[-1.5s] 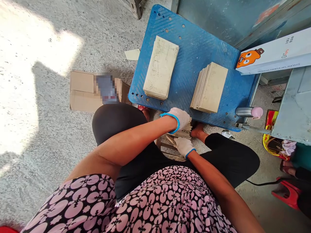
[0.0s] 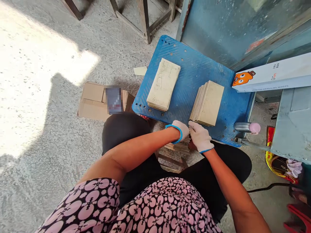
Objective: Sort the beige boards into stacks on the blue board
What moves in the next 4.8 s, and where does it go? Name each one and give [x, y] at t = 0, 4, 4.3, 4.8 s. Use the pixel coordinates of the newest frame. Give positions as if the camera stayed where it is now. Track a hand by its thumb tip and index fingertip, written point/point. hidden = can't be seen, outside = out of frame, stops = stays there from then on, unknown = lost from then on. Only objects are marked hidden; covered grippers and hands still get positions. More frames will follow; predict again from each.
bundle of beige boards: [164, 83] [191, 110] [186, 114] [160, 126]
right hand: [190, 129]/[188, 124] [198, 116]/[199, 99] [185, 123]/[189, 108] [164, 132]/[169, 121]

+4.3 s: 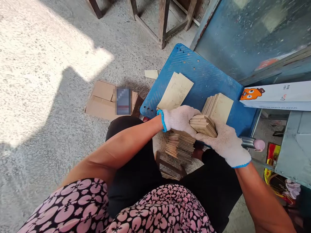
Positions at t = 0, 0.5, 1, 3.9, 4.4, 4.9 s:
bundle of beige boards: [199, 126] [169, 134] [163, 133] [165, 131] stops
left hand: [196, 138]/[200, 126] [187, 112]/[185, 103] [188, 110]/[187, 100] [173, 154]/[171, 156] [173, 153]/[171, 154] [174, 156]/[172, 156]
right hand: [196, 134]/[201, 119] [172, 140]/[177, 129] [161, 136]/[166, 127] [180, 150]/[179, 147] [179, 151]/[179, 148] [179, 151]/[179, 150]

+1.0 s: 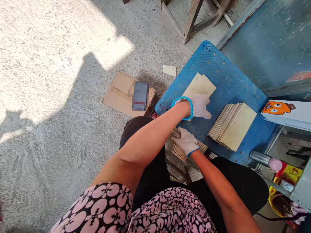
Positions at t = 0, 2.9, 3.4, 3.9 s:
left hand: [210, 119]/[208, 107] [183, 157]/[180, 159] [182, 157]/[180, 157] [183, 160]/[181, 160]
right hand: [173, 138]/[178, 129] [190, 155]/[189, 151] [189, 156]/[188, 152] [189, 156]/[189, 154]

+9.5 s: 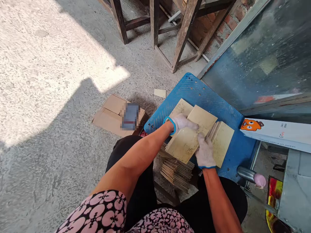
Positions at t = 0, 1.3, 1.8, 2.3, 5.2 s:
bundle of beige boards: [191, 134] [166, 165] [162, 160] [161, 160] hidden
bundle of beige boards: [180, 110] [180, 110] [180, 110] [180, 110] [192, 136]
right hand: [199, 134]/[196, 133] [170, 172]/[175, 165] [159, 164]/[163, 159] [160, 164]/[164, 161] unknown

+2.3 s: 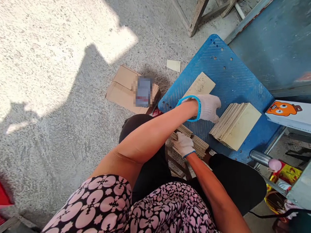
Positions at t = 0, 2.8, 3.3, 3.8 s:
bundle of beige boards: [199, 88] [220, 118] [232, 138] [195, 152]
left hand: [217, 122]/[217, 113] [229, 112]/[225, 109] [228, 146]/[228, 139] [226, 123]/[228, 120]

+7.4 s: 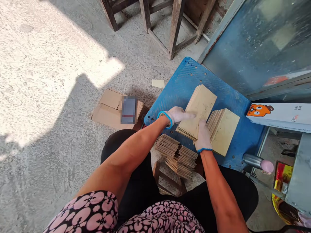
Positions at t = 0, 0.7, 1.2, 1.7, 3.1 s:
bundle of beige boards: [197, 112] [198, 145] [202, 165] [174, 175] [159, 162]
left hand: [194, 119]/[184, 121] [202, 153]/[200, 144] [199, 180]/[198, 167] [197, 159]/[201, 146] unknown
right hand: [202, 119]/[192, 123] [215, 153]/[212, 145] [211, 172]/[213, 155] [183, 182]/[188, 167] [156, 162]/[161, 159]

